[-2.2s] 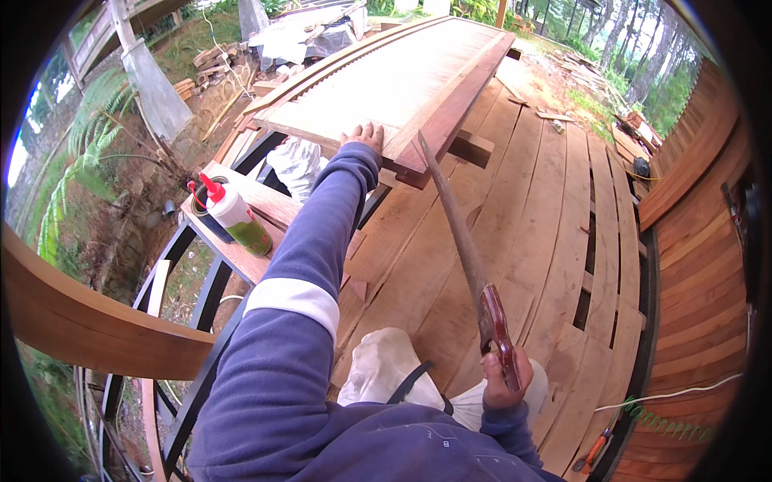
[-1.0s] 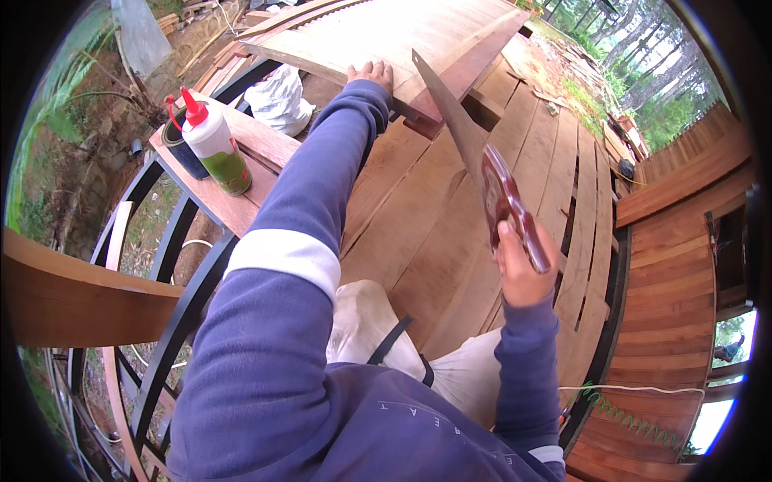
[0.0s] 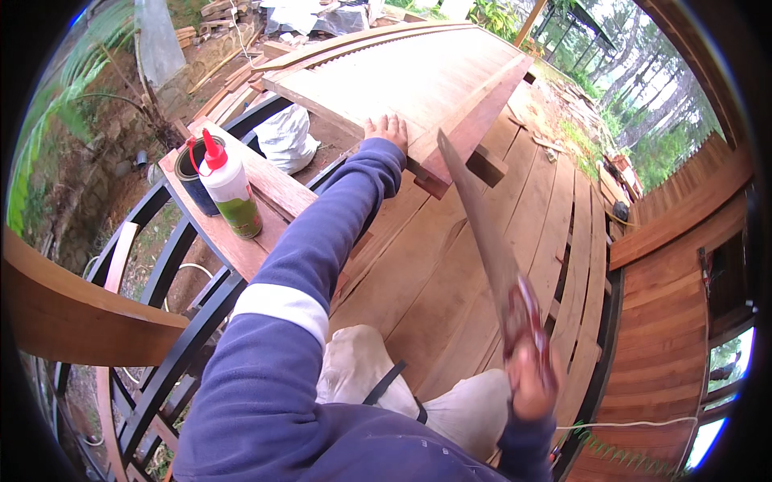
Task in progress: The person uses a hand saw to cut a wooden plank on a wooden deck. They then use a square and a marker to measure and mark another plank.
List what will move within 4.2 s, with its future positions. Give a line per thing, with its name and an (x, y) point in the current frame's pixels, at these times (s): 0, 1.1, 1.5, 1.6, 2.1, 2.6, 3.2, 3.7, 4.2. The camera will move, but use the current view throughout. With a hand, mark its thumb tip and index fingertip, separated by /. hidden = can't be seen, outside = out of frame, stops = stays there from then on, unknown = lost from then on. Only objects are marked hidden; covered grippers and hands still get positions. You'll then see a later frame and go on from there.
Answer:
hand saw with reddish-brown handle: (499, 259) (500, 278) (464, 196) (490, 256) (463, 200) (456, 172) (459, 175) (457, 170) (481, 213)
right hand: (520, 340)/(518, 329) (517, 362)/(529, 318) (495, 268)/(493, 258) (509, 322)/(513, 291) (496, 272)/(493, 268) (481, 238)/(480, 234) (484, 244)/(482, 244) (492, 234)/(489, 236) (505, 273)/(501, 262)

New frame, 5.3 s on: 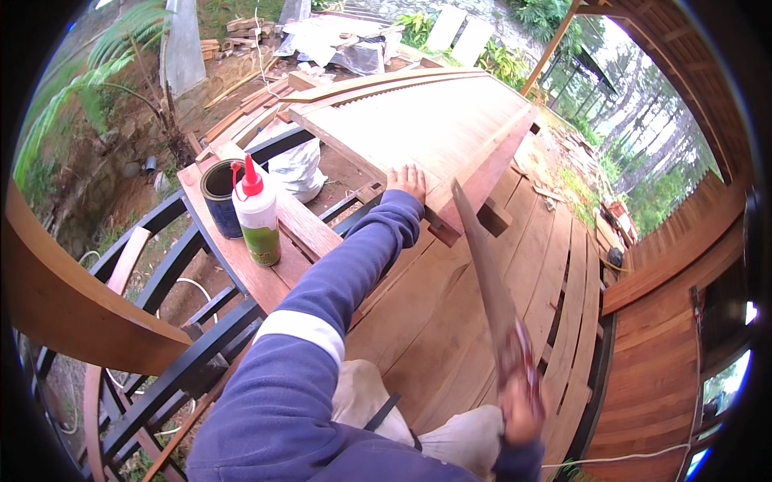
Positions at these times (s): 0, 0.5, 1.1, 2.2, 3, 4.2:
hand saw with reddish-brown handle: (499, 307) (505, 322) (503, 332) (499, 320) (481, 240) (471, 223)
right hand: (516, 351)/(515, 326) (523, 386)/(524, 351) (519, 387)/(519, 353) (528, 356)/(525, 335) (500, 302)/(497, 296) (493, 281)/(492, 278)

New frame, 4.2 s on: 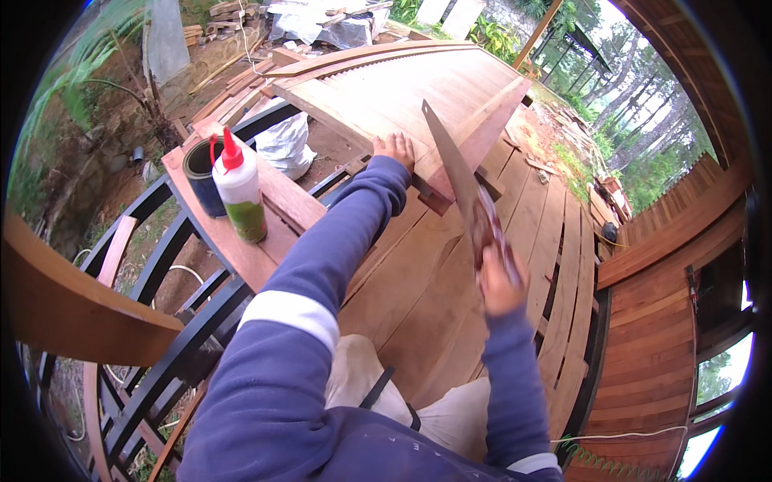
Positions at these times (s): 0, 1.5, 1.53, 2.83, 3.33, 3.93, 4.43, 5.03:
hand saw with reddish-brown handle: (467, 193) (495, 307) (494, 297) (471, 191) (473, 238) (466, 204) (477, 253) (472, 243)
right hand: (492, 254)/(490, 252) (495, 375)/(507, 343) (495, 366)/(508, 332) (487, 251)/(484, 249) (484, 307)/(486, 288) (477, 266)/(475, 266) (481, 326)/(484, 310) (479, 312)/(482, 294)

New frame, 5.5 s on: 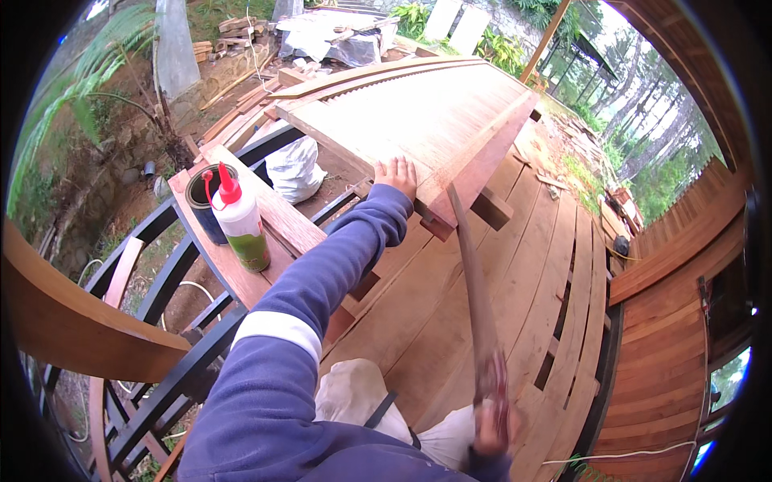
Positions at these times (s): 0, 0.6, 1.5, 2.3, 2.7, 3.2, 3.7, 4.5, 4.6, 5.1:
hand saw with reddish-brown handle: (481, 316) (481, 316) (454, 230) (483, 319) (455, 246) (451, 203) (490, 326) (489, 315) (478, 314) (475, 318)
left hand: (405, 181)/(406, 159) (407, 181)/(408, 161) (393, 175)/(394, 155) (406, 178)/(406, 158) (388, 175)/(388, 155) (398, 173)/(397, 152) (397, 174)/(398, 152) (401, 175)/(402, 155) (391, 171)/(394, 150) (396, 176)/(398, 155)
right hand: (490, 395)/(497, 360) (487, 389)/(497, 351) (467, 294)/(468, 290) (496, 403)/(500, 374) (470, 315)/(472, 308) (467, 264)/(466, 263) (506, 422)/(508, 406) (508, 398)/(507, 396) (494, 400)/(495, 397) (482, 405)/(483, 399)

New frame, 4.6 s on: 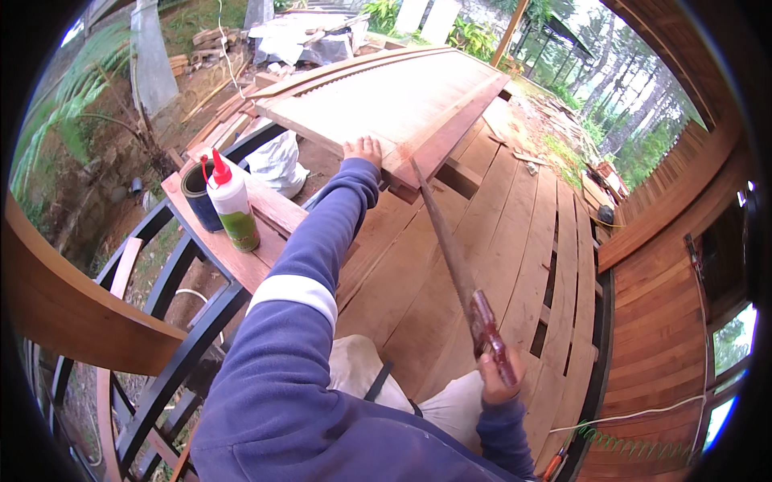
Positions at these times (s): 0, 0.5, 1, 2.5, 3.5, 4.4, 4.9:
hand saw with reddish-brown handle: (461, 277) (459, 283) (430, 193) (445, 236) (453, 284) (478, 329) (474, 329)
left hand: (372, 158)/(374, 139) (378, 162)/(378, 143) (379, 160)/(378, 142) (378, 158)/(377, 142) (370, 159)/(372, 141) (395, 180)/(390, 161) (393, 183)/(393, 164)
right hand: (486, 360)/(487, 357) (475, 367)/(476, 361) (449, 249)/(450, 249) (460, 305)/(461, 295) (460, 358)/(463, 352) (473, 400)/(474, 403) (469, 396)/(471, 401)

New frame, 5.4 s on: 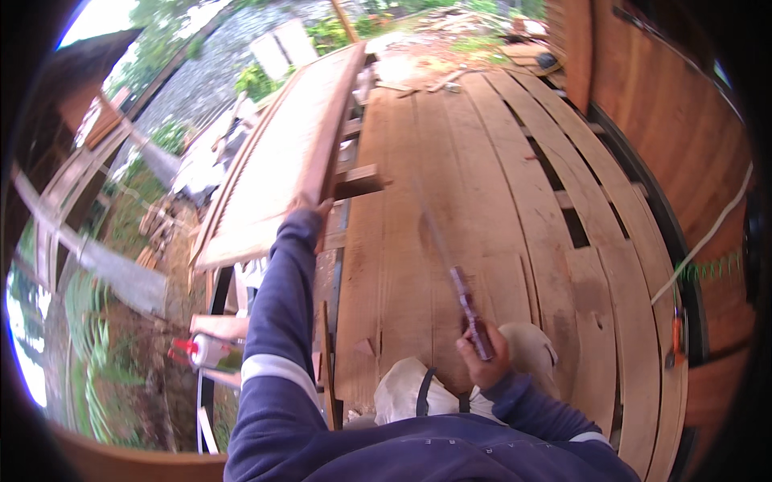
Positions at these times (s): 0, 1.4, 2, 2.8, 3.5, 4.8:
hand saw with reddish-brown handle: (451, 263) (608, 467) (647, 167) (465, 30) (334, 41) (322, 101)
left hand: (327, 202)/(298, 192) (334, 236)/(315, 209) (372, 272)/(365, 269) (375, 86)/(380, 96) (359, 43)/(358, 51) (459, 101)/(464, 104)
right hand: (462, 343)/(468, 342) outside (641, 210)/(655, 223) (478, 48)/(492, 54) (398, 22)/(390, 23) (389, 61)/(387, 66)

